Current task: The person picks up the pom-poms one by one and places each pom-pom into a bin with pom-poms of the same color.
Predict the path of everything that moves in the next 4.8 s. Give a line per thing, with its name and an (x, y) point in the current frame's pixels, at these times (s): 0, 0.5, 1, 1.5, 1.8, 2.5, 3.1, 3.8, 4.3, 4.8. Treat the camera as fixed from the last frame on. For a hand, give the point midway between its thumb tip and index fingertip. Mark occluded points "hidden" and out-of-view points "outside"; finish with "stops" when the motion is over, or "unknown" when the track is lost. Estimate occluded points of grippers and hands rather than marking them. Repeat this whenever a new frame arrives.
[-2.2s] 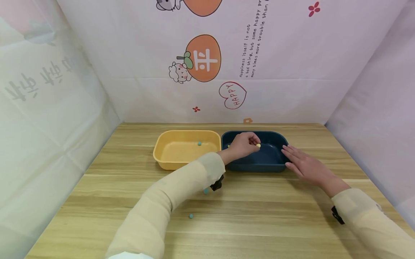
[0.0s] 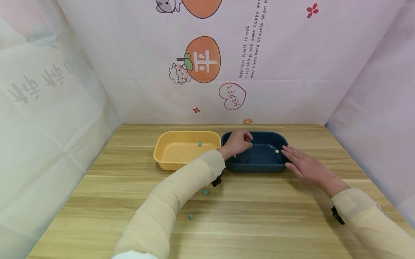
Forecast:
left hand: (256, 142) (258, 142) (252, 147) (232, 151) (214, 151) (184, 150) (163, 150) stops

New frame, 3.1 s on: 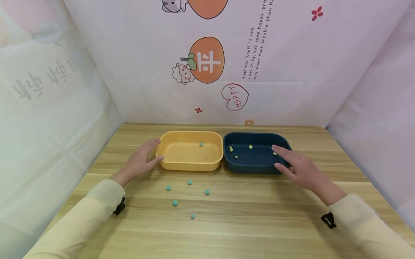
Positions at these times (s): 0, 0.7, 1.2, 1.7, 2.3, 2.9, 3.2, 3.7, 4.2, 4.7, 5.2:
teal pom-pom: (207, 192) (207, 192) (207, 192) (207, 192) (207, 192) (207, 192) (207, 191) (208, 191) (208, 186) (207, 171) (203, 154)
right hand: (277, 158) (245, 172) (226, 180) (216, 185) (211, 192) (211, 193) (211, 193) (211, 193) (211, 187) (210, 173) (206, 157)

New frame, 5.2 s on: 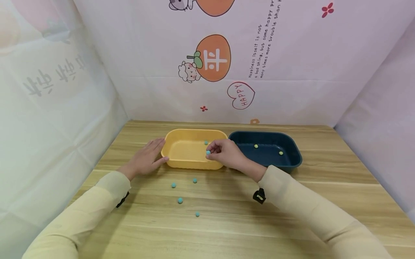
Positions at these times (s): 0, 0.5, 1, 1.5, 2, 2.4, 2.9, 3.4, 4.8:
teal pom-pom: (208, 153) (201, 145) (196, 140) (193, 140) (194, 139) (194, 153) stops
right hand: (211, 155) (204, 146) (200, 142) (197, 141) (198, 140) (198, 139) (197, 137) (201, 145) (197, 202)

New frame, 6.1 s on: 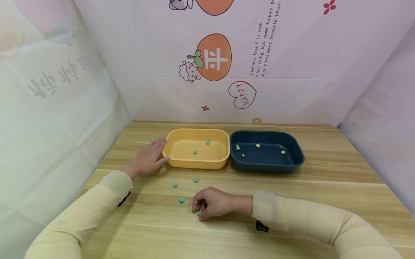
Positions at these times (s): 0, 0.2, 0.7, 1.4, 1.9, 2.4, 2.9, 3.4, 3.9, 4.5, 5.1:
small teal pom-pom: (199, 214) (198, 213) (199, 213) (198, 203) (199, 185) (200, 158) (197, 139) (195, 133) (193, 135) (194, 137) (189, 144)
right hand: (202, 216) (202, 217) (202, 216) (201, 206) (201, 186) (203, 158) (202, 140) (200, 134) (198, 135) stops

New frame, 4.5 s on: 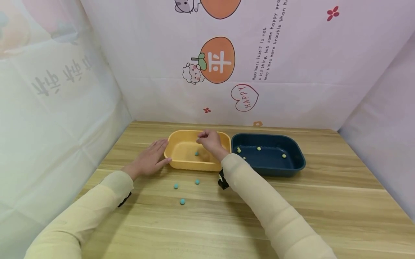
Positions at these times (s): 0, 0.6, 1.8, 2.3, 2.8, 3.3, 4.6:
small teal pom-pom: (198, 138) (193, 145) stops
right hand: (201, 139) (201, 139) (201, 143) (202, 156) (201, 170) (200, 180) (198, 184)

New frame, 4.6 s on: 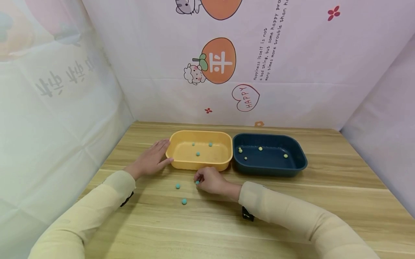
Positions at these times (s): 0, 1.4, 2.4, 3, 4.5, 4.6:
teal pom-pom: (197, 183) (197, 176) (204, 148) (206, 140) (203, 142) (201, 147)
right hand: (200, 184) (200, 177) (207, 148) (209, 139) stops

